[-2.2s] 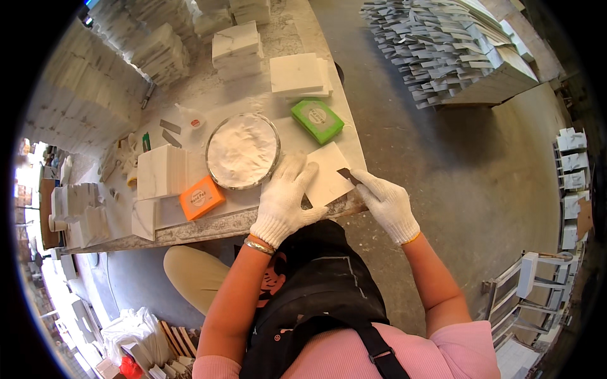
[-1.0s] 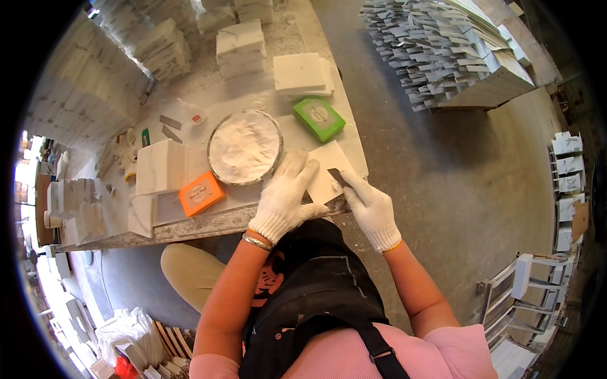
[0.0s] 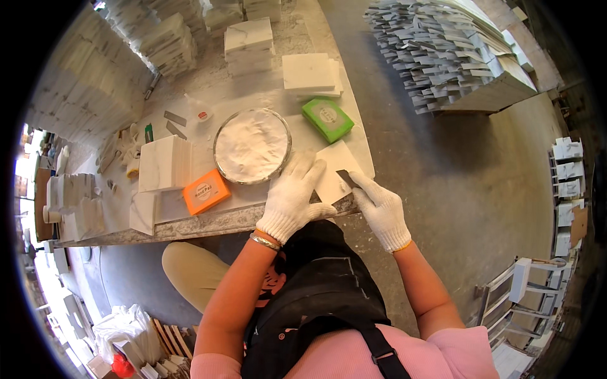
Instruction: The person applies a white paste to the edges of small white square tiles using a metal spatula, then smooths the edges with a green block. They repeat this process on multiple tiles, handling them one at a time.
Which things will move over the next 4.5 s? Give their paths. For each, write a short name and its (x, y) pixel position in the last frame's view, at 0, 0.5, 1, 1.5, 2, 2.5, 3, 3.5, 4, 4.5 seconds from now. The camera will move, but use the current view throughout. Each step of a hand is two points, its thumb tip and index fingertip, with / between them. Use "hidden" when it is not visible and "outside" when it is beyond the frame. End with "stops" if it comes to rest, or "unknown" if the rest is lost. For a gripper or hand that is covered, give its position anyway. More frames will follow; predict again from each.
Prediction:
white square marble tile: (335, 172) (337, 172) (338, 173) (337, 172) (335, 172) (334, 171) (333, 172) (332, 174) (337, 173) (344, 199)
flat metal spatula blade: (347, 179) (328, 183) (336, 184) (328, 184) (329, 193) (355, 187) (379, 182) (377, 178) (381, 180) (393, 173)
left hand: (332, 211)/(321, 161) (329, 209)/(320, 161) (331, 212)/(318, 159) (330, 210)/(318, 159) (328, 213)/(315, 164) (344, 237)/(351, 190) (350, 230)/(361, 187) (308, 238)/(304, 206) (338, 200)/(319, 149) (348, 226)/(321, 172)
right hand: (357, 192)/(355, 175) (341, 196)/(340, 180) (346, 195)/(346, 179) (339, 194)/(337, 179) (341, 204)/(340, 187) (385, 214)/(383, 199) (387, 198)/(386, 183) (384, 194)/(384, 177) (379, 190)/(377, 183) (383, 187)/(385, 175)

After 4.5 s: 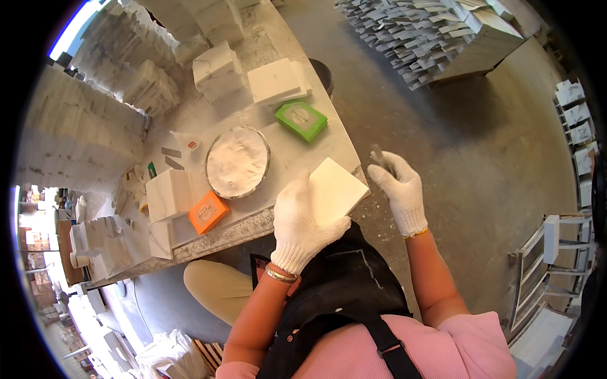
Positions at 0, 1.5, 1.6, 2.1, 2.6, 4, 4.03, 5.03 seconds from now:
white square marble tile: (331, 192) (375, 211) (373, 213) (363, 216) (338, 224) (248, 213) (247, 212) (245, 205)
flat metal spatula blade: (378, 156) (414, 201) (415, 202) (405, 209) hidden (264, 154) (262, 153) (251, 154)
left hand: (343, 218)/(304, 172) (325, 250)/(317, 221) (332, 253)/(330, 226) (348, 257)/(349, 230) (326, 244)/(326, 219) (248, 220)/(246, 205) (247, 220)/(245, 205) (244, 211)/(242, 199)
right hand: (369, 172)/(373, 159) (397, 215)/(386, 198) (396, 216)/(385, 201) (384, 224)/(375, 203) (355, 243)/(350, 225) (279, 158)/(272, 148) (278, 155)/(270, 147) (259, 147)/(259, 144)

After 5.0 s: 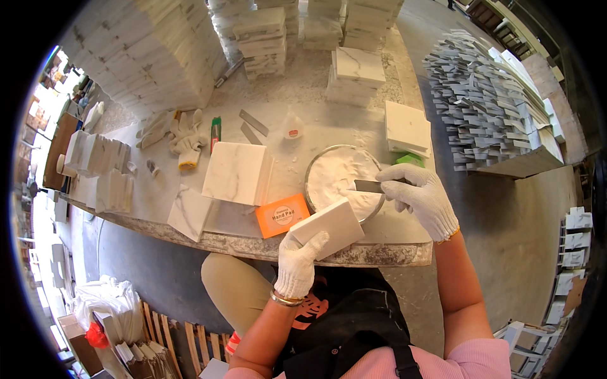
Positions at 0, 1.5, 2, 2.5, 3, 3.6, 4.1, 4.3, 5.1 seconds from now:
white square marble tile: (327, 228) (328, 229) (325, 229) (327, 200) (330, 200) (330, 200) (331, 203) (334, 205) (337, 206)
flat metal spatula blade: (370, 187) (365, 191) (360, 178) (373, 168) (377, 164) (377, 168) (368, 168) (360, 175) (354, 181)
left hand: (324, 234)/(320, 218) (324, 234)/(320, 217) (318, 233)/(314, 214) (324, 209)/(315, 190) (327, 210)/(319, 191) (328, 210)/(320, 192) (332, 213)/(325, 194) (335, 214)/(330, 193) (339, 217)/(333, 195)
right hand: (387, 187)/(381, 182) (386, 193)/(383, 185) (379, 179)/(374, 174) (389, 169)/(383, 165) (398, 168)/(391, 159) (400, 175)/(395, 163) (394, 168)/(386, 160) (387, 169)/(377, 164) (377, 174)/(368, 169)

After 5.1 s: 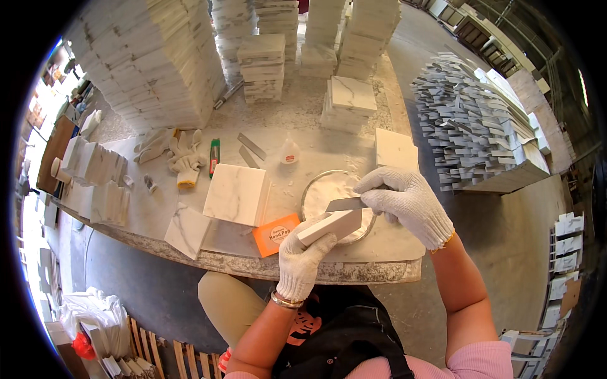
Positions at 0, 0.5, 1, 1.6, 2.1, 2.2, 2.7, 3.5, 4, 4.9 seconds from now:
white square marble tile: (331, 227) (326, 228) (321, 229) (320, 233) (325, 230) (324, 230) (323, 230) (323, 230) (323, 231) (330, 242)
flat metal spatula blade: (348, 204) (359, 190) (367, 197) stops
small clear glue bottle with red label: (289, 152) (289, 152) (289, 152) (315, 141) (387, 205) (386, 209) (381, 212) (380, 213) (383, 203) (294, 160)
left hand: (333, 237)/(327, 217) (329, 240)/(322, 221) (319, 239)/(315, 221) (319, 238)/(317, 220) (324, 239)/(319, 223) (324, 240)/(319, 222) (324, 240)/(318, 222) (324, 240)/(317, 221) (323, 240)/(317, 222) (324, 238)/(325, 224)
right hand: (369, 197)/(360, 193) (377, 185)/(371, 182) (341, 158)/(346, 141) (319, 157)/(317, 143) (397, 221)/(389, 198) (396, 224)/(387, 201) (393, 227)/(384, 200) (392, 228)/(382, 201) (393, 215)/(385, 195) (295, 168)/(294, 156)

